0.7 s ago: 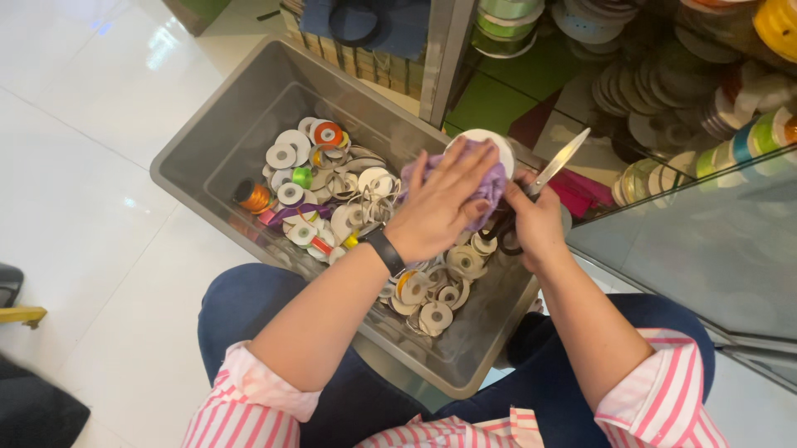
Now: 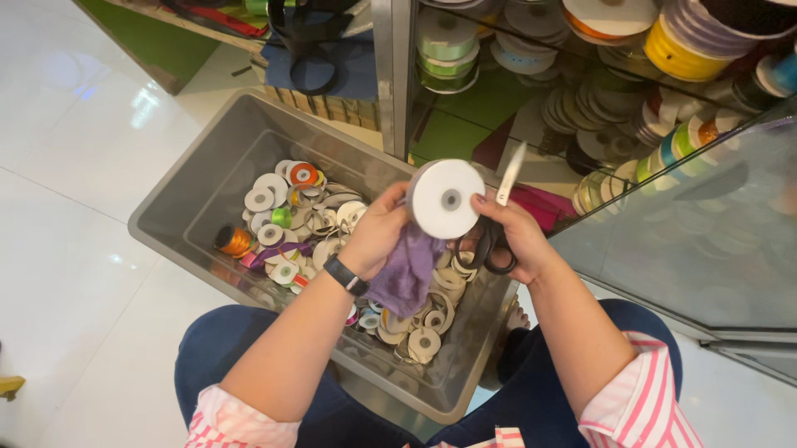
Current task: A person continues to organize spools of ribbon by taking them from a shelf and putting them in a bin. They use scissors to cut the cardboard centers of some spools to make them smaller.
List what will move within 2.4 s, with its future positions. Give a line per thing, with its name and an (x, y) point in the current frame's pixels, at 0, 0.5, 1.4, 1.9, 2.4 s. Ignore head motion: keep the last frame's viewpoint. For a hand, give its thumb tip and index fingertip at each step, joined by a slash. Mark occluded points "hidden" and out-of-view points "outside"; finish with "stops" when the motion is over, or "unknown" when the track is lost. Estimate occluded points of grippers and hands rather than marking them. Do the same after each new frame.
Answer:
large white ribbon spool: (446, 199) (450, 182) (468, 38) hidden hidden
purple cloth: (406, 269) (435, 245) (461, 197) (441, 201) (457, 211)
black-handled scissors: (497, 215) (504, 211) (514, 212) (495, 218) (521, 209)
left hand: (423, 207)/(430, 190) (438, 175)/(430, 167) (459, 27)/(468, 22) (436, 238)/(423, 207) (383, 252)/(403, 246)
right hand: (473, 199)/(461, 194) (478, 184)/(475, 192) (503, 184)/(495, 172) (474, 199)/(462, 184) (484, 206)/(489, 194)

